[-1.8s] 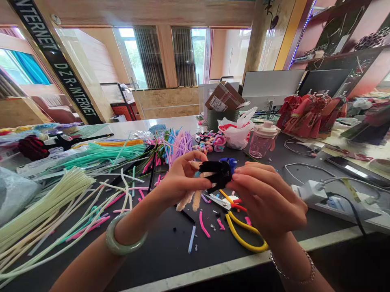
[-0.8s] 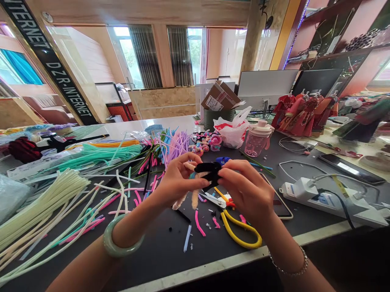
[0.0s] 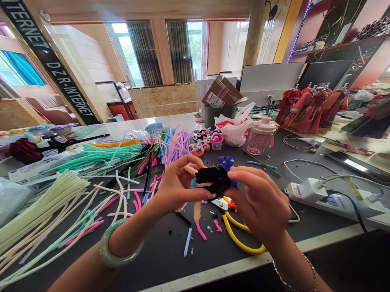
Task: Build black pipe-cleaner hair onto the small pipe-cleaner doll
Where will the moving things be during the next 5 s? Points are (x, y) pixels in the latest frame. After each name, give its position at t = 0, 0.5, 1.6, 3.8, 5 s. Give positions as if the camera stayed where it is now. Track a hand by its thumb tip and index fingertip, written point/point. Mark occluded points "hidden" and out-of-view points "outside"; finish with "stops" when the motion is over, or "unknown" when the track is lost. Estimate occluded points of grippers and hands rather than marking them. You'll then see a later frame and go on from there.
small pipe-cleaner doll with black hair: (203, 183) (219, 199) (224, 200) (219, 211) (212, 186)
left hand: (219, 201)/(201, 173) (219, 207)/(223, 198) (223, 209)/(225, 203) unknown
right hand: (227, 188)/(226, 176) (240, 197)/(226, 189) (236, 195)/(228, 175) (241, 207)/(227, 193) (215, 183)/(215, 174)

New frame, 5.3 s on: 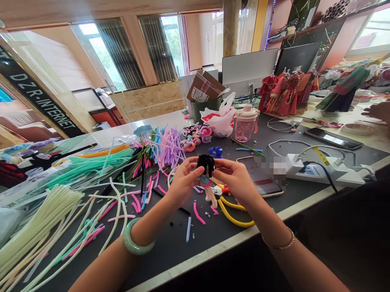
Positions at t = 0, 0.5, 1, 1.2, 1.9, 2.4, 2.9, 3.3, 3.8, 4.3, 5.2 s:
small pipe-cleaner doll with black hair: (205, 176) (202, 179) (207, 182) (208, 186) (207, 187) (208, 186) (206, 189) (206, 194) (207, 197) (204, 194) (197, 191)
blue hot glue gun: (216, 152) (216, 152) (216, 152) (216, 152) (216, 152) (216, 152) (216, 152) (216, 152) (216, 152) (216, 152) (222, 146)
left hand: (206, 167)/(202, 161) (209, 170)/(204, 163) (211, 173)/(210, 161) (211, 171)/(212, 164) (212, 178)/(210, 164) (207, 177)/(209, 162) (203, 172)/(211, 165) (217, 187)/(211, 174) (212, 193)/(212, 171) (208, 190)/(206, 171) (199, 184)/(196, 170)
right hand: (208, 173)/(206, 164) (208, 175)/(209, 168) (208, 171)/(212, 169) (207, 173)/(210, 170) (209, 173)/(211, 173) (215, 172)/(214, 172) (212, 179)/(211, 178) (214, 182)/(211, 183) (216, 181)/(215, 181) (224, 166)/(227, 170) (219, 153)/(219, 157)

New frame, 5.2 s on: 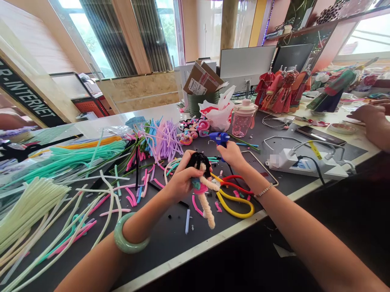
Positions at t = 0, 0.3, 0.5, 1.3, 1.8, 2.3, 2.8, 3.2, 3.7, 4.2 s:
small pipe-cleaner doll with black hair: (199, 182) (190, 172) (184, 167) stops
blue hot glue gun: (221, 140) (226, 143) (221, 148) (214, 151) (212, 154) (214, 150) (212, 152) (214, 151) (216, 149) (216, 149)
left hand: (201, 175)/(198, 161) (193, 165)/(187, 154) (186, 159)/(180, 151) (184, 159)/(178, 150) stops
right hand: (217, 147)/(216, 151) (218, 149)/(216, 151) (215, 157)/(213, 158) (209, 160)/(214, 161) (209, 162)/(216, 162) (209, 160)/(217, 160) (209, 162)/(214, 162) (210, 162)/(215, 160) stops

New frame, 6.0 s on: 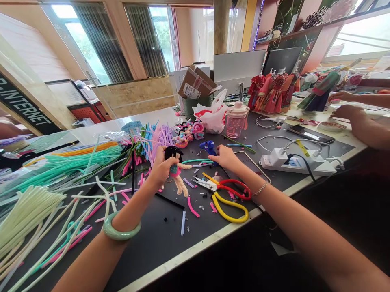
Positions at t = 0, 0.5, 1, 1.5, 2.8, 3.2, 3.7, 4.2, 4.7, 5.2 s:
small pipe-cleaner doll with black hair: (174, 168) (185, 176) (194, 180) (196, 183) (195, 187) (195, 187) (195, 188) (195, 191) (195, 191) (200, 197)
left hand: (177, 160)/(170, 153) (188, 169)/(181, 158) (198, 178)/(190, 164) (200, 180)/(192, 167) (199, 181)/(191, 167) (197, 179)/(194, 167) (199, 174)/(197, 169) (199, 173)/(197, 170) (198, 178)/(196, 170) (208, 187)/(200, 175)
right hand: (209, 157)/(215, 153) (205, 167)/(205, 165) (203, 173)/(202, 172) (212, 170)/(202, 175) (205, 187)/(200, 178) (206, 189)/(199, 179) (202, 188)/(196, 179) (200, 193)/(195, 182) (204, 203)/(196, 190) (212, 184)/(207, 171)

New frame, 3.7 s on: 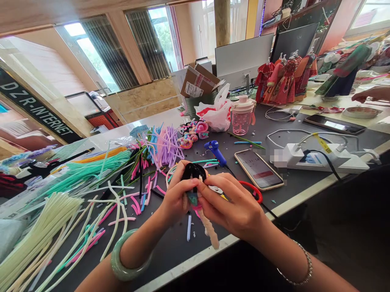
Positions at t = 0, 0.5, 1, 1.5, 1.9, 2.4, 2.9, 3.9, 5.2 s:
small pipe-cleaner doll with black hair: (195, 195) (195, 199) (194, 200) (198, 208) (197, 209) (200, 208) (201, 208) (203, 202) (201, 206)
left hand: (198, 180)/(197, 174) (198, 179)/(197, 175) (197, 185)/(196, 176) (207, 196)/(200, 182) (207, 196)/(200, 182) (209, 196)/(202, 181) (212, 195)/(202, 182) (214, 194)/(204, 183) (213, 191)/(202, 181)
right hand: (202, 196)/(195, 186) (199, 202)/(195, 190) (203, 214)/(195, 198) (210, 194)/(204, 180) (211, 194)/(203, 186) (217, 187)/(211, 182) (219, 177)/(215, 185) (219, 183)/(216, 192) (231, 174)/(228, 176)

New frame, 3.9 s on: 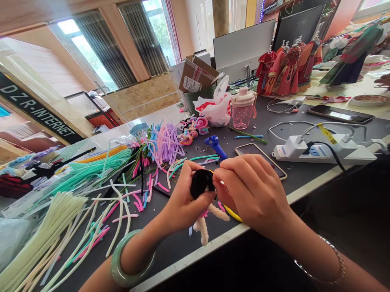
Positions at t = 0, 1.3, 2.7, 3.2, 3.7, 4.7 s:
small pipe-cleaner doll with black hair: (202, 199) (201, 203) (204, 197) (201, 203) (199, 209) (201, 205)
right hand: (218, 179)/(215, 188) (230, 169)/(227, 171) (222, 178)/(220, 191) (236, 178)/(232, 185) (241, 170)/(242, 189) (219, 183)/(211, 190)

